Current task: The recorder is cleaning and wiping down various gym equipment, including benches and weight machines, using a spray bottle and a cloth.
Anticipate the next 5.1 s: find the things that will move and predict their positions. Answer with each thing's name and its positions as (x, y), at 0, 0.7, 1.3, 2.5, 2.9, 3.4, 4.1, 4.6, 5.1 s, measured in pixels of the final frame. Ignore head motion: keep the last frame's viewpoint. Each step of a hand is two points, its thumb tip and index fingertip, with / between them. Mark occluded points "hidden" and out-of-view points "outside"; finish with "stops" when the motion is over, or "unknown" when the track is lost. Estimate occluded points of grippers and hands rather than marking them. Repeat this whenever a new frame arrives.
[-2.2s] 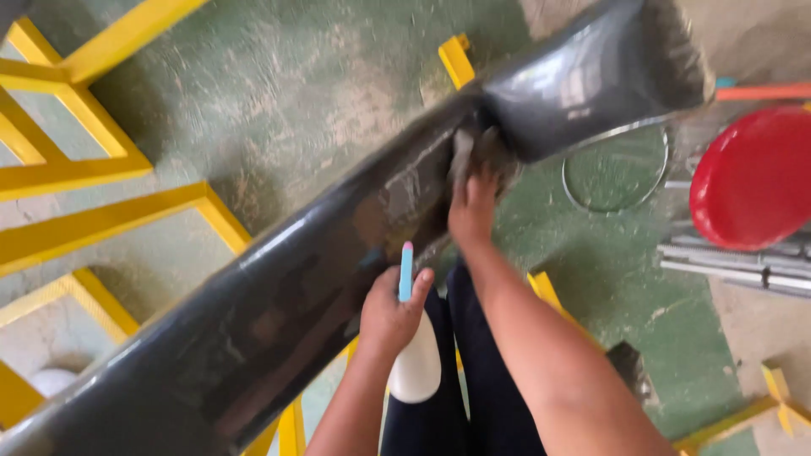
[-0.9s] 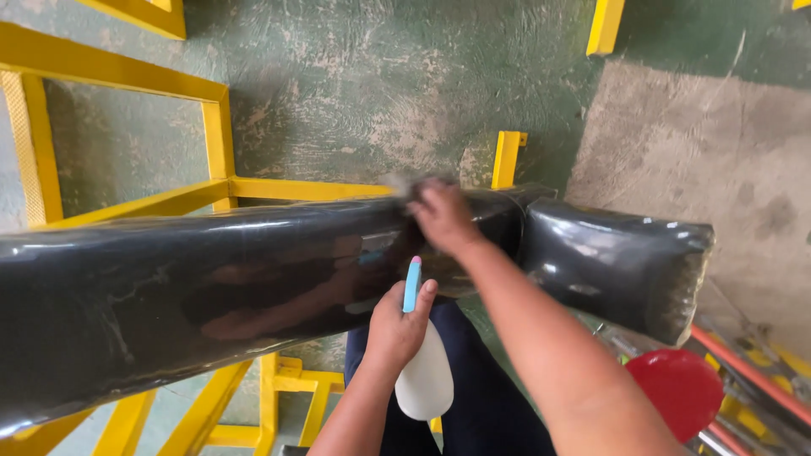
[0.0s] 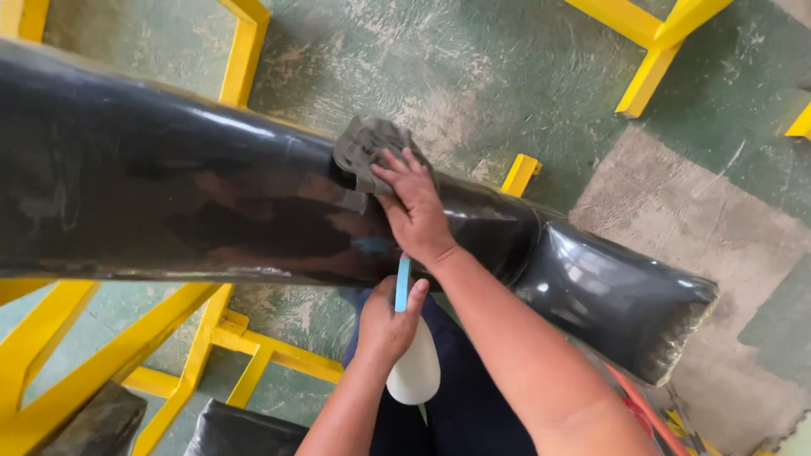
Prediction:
white spray bottle with blue nozzle: (411, 347) (384, 339) (383, 337) (361, 336) (362, 339) (357, 343) (329, 339) (326, 343) (353, 341)
gray cleaning cloth: (376, 152) (337, 139) (335, 179) (240, 206) (396, 224) (337, 200) (420, 227) (362, 187) (411, 183)
left hand: (426, 281)/(410, 291) (397, 278)/(380, 284) (386, 272)/(378, 280) (335, 278)/(344, 290) (332, 275)/(342, 285) (329, 279)/(335, 286) (329, 277)/(326, 278) (342, 287)/(330, 275) (382, 286)/(364, 278)
right hand: (381, 196)/(376, 168) (351, 190)/(337, 159) (366, 215)/(339, 198) (259, 211)/(256, 204) (421, 239)/(397, 237) (356, 239)/(324, 232) (425, 258)/(405, 241) (358, 225)/(352, 194) (396, 206)/(408, 176)

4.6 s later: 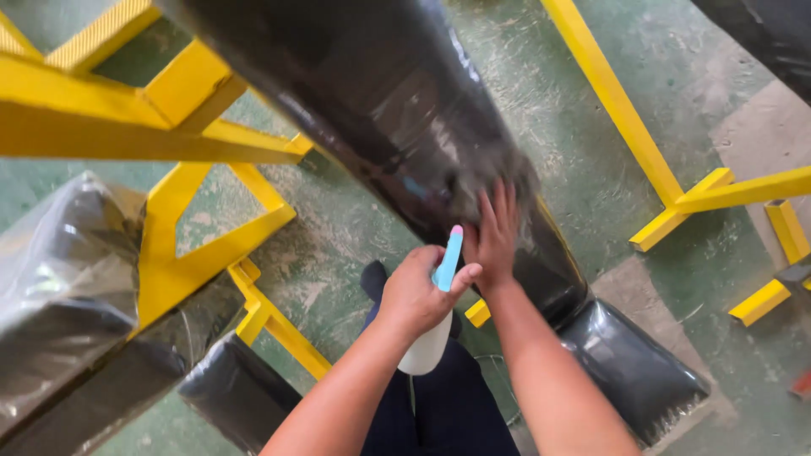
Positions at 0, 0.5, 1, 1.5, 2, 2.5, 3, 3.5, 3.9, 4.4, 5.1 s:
white spray bottle with blue nozzle: (428, 322) (453, 329) (452, 316) (441, 330) (421, 331) (422, 320) (410, 313) (405, 319) (403, 315) (391, 302) (269, 270)
gray cleaning cloth: (492, 187) (531, 202) (581, 223) (516, 185) (446, 145) (507, 254) (421, 62) (369, 72) (408, 181) (339, 115) (326, 169)
left hand: (478, 272)/(444, 258) (510, 284)/(472, 272) (511, 269)/(471, 266) (504, 282)/(460, 278) (471, 277)/(442, 274) (469, 265)/(442, 259) (447, 252)/(421, 250) (431, 249)/(404, 259) (414, 237)/(392, 254) (392, 227)/(352, 215) (263, 185)/(249, 160)
right hand: (467, 222)/(482, 190) (508, 217)/(530, 195) (562, 231)/(583, 224) (519, 195)/(533, 187) (456, 146)/(452, 134) (487, 288)/(490, 261) (401, 120)/(396, 72) (359, 127)/(337, 109) (411, 226)/(394, 210) (354, 164)/(329, 150) (307, 219)/(285, 194)

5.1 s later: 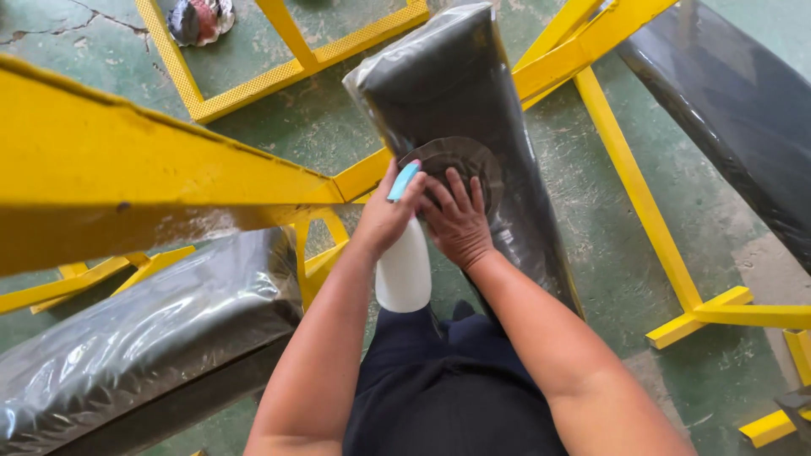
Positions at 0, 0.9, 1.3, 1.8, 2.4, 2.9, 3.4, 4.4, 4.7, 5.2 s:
white spray bottle with blue nozzle: (403, 256) (394, 266) (425, 287) (407, 293) (432, 296) (449, 287) (507, 256) (537, 256) (513, 268) (393, 257)
gray cleaning cloth: (456, 175) (456, 77) (562, 212) (509, 174) (498, 131) (517, 167) (538, 174) (554, 214) (527, 68) (429, 117)
left hand: (423, 176)/(393, 161) (459, 219)/(428, 214) (495, 245)/(455, 242) (470, 244)/(438, 240) (497, 246)/(462, 243) (507, 229)/(472, 235) (546, 186)/(517, 196) (575, 188)/(541, 202) (559, 202)/(519, 217) (419, 181)/(403, 193)
right hand: (428, 218)/(419, 192) (434, 130)/(460, 81) (547, 222)/(561, 208) (498, 196)/(528, 180) (498, 154)/(510, 130) (483, 209)/(486, 176) (522, 225)/(508, 197) (560, 249)/(548, 235) (518, 107)/(502, 86) (418, 165)/(402, 145)

